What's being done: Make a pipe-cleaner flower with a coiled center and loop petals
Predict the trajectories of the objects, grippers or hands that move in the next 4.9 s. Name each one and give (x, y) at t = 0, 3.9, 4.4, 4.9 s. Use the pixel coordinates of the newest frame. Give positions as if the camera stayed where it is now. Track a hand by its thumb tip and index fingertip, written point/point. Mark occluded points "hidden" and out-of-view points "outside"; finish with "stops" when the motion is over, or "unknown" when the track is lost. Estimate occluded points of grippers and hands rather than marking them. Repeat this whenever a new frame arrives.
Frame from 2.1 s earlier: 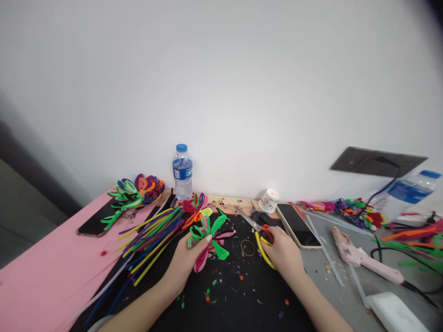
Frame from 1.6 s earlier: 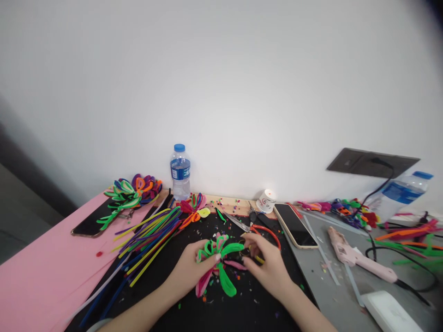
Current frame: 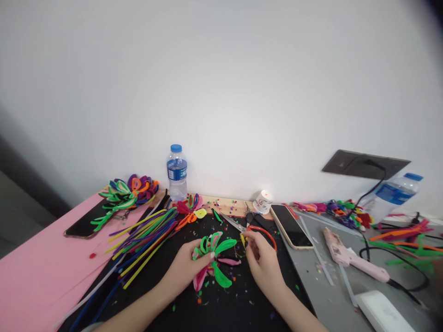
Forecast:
green and pink pipe-cleaner flower: (213, 255) (191, 204) stops
left hand: (218, 252)/(215, 254) (167, 220)/(167, 218) unknown
right hand: (250, 246)/(242, 236) (238, 244)/(237, 253) (239, 245)/(238, 257) (239, 245)/(237, 258)

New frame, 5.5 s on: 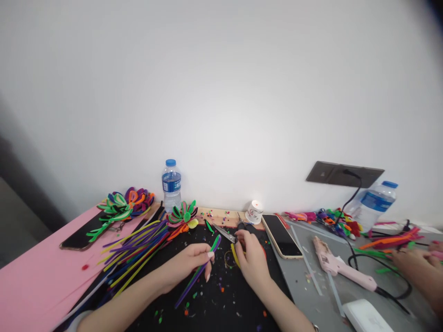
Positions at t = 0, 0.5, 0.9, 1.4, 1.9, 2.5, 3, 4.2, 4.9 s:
green pipe cleaner: (204, 266) (204, 270) (205, 272) (212, 272) (211, 272) (208, 253) (205, 251) (209, 263) (212, 278)
purple pipe cleaner: (196, 276) (202, 278) (204, 278) (214, 274) (213, 272) (217, 260) (223, 252) (214, 244) (214, 244)
left hand: (216, 252)/(212, 264) (217, 252)/(215, 261) (218, 251)/(214, 260) (215, 249)/(213, 255) (215, 250)/(213, 256) (205, 239)/(203, 251) (200, 236)/(198, 248) (198, 234)/(201, 239) (213, 250)/(207, 256)
right hand: (240, 242)/(236, 236) (272, 232)/(284, 224) (274, 230)/(282, 223) (219, 279)/(209, 269) (219, 281)/(209, 280) (227, 265)/(219, 265) (232, 260)/(224, 254) (218, 273)/(213, 272) (221, 264)/(220, 262)

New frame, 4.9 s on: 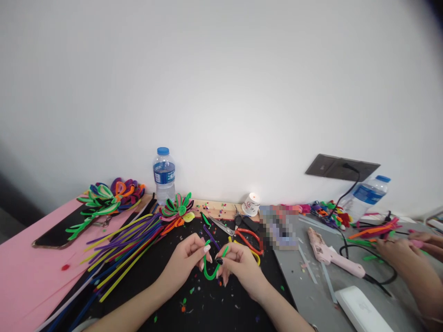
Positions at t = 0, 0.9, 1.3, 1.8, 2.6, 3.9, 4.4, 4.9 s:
green pipe cleaner: (210, 275) (211, 277) (210, 278) (209, 282) (210, 282) (217, 253) stops
left hand: (211, 245)/(205, 252) (218, 258)/(213, 265) (218, 257)/(214, 265) (219, 262)/(215, 269) (218, 263)/(214, 268) (213, 259)/(223, 256) (212, 259)/(220, 260) (210, 255)/(217, 262)
right hand: (220, 260)/(219, 257) (219, 260)/(218, 255) (219, 258)/(218, 256) (218, 258)/(223, 261) (217, 259)/(224, 264) (226, 249)/(226, 253) (228, 251)/(224, 253) (227, 253)/(224, 254)

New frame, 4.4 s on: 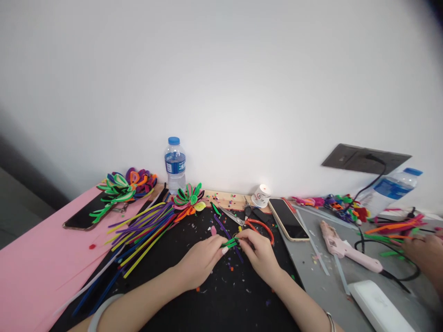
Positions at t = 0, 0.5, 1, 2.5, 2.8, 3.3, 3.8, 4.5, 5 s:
green pipe cleaner: (230, 243) (229, 244) (231, 244) (231, 249) (229, 250) (225, 243) (223, 243) (213, 234) (205, 222)
left hand: (225, 247)/(232, 248) (223, 243)/(229, 250) (223, 243)/(229, 252) (225, 247)/(222, 257) (226, 247)/(225, 257) (220, 234)/(220, 248) (227, 241)/(227, 242) (218, 227)/(220, 243) (212, 224)/(210, 229)
right hand: (240, 240)/(236, 242) (239, 242)/(236, 243) (239, 239)/(236, 246) (232, 251)/(226, 250) (232, 251)/(227, 252) (234, 245)/(230, 255) (229, 250)/(228, 262) (234, 244)/(231, 254) (243, 244)/(239, 244)

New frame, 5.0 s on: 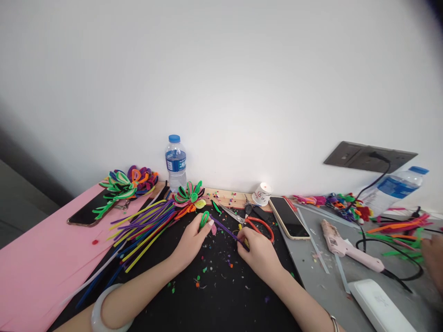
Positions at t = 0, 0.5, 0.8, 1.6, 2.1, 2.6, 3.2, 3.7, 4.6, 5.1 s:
green pipe cleaner: (205, 219) (195, 217) (193, 217) (199, 219) (201, 222) (215, 241) (213, 235) (213, 236) (192, 218) (194, 218)
purple pipe cleaner: (230, 233) (229, 228) (227, 240) (233, 233) (236, 236) (261, 265) (259, 253) (256, 247) (230, 213) (229, 214)
left hand: (212, 221)/(210, 226) (207, 215)/(206, 217) (206, 214)/(207, 220) (209, 216)/(203, 231) (211, 219)/(203, 231) (226, 239)/(215, 250) (224, 234)/(219, 246) (223, 235)/(219, 246) (204, 213)/(200, 225) (205, 213)/(200, 225)
right hand: (242, 242)/(239, 241) (243, 235)/(237, 232) (237, 246)/(232, 246) (244, 238)/(241, 240) (241, 241)/(239, 237) (232, 247)/(233, 260) (233, 240)/(234, 253) (234, 238)/(234, 252) (256, 222)/(249, 227) (240, 236)/(243, 239)

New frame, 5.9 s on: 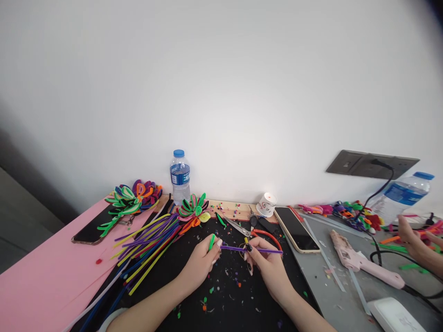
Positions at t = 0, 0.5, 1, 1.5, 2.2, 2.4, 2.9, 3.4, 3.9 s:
green pipe cleaner: (212, 243) (207, 233) (214, 243) hidden hidden hidden hidden (229, 268) (224, 256)
purple pipe cleaner: (249, 250) (248, 246) (246, 254) (235, 255) (230, 260) (228, 269) (232, 276) (240, 261) (235, 255)
left hand: (221, 238)/(217, 250) (213, 231)/(217, 240) (224, 245)/(228, 231) (220, 241)/(229, 243) (225, 252)/(225, 271) (229, 262)/(223, 283) (231, 290)/(228, 300) (234, 271)/(236, 278) (228, 255)/(232, 260)
right hand: (248, 246)/(247, 248) (249, 248)/(243, 247) (245, 255)/(236, 254) (245, 263)/(237, 258) (238, 267)/(239, 264) (237, 265)/(239, 266) (230, 275)/(231, 273) (244, 252)/(247, 259) (246, 250)/(249, 257)

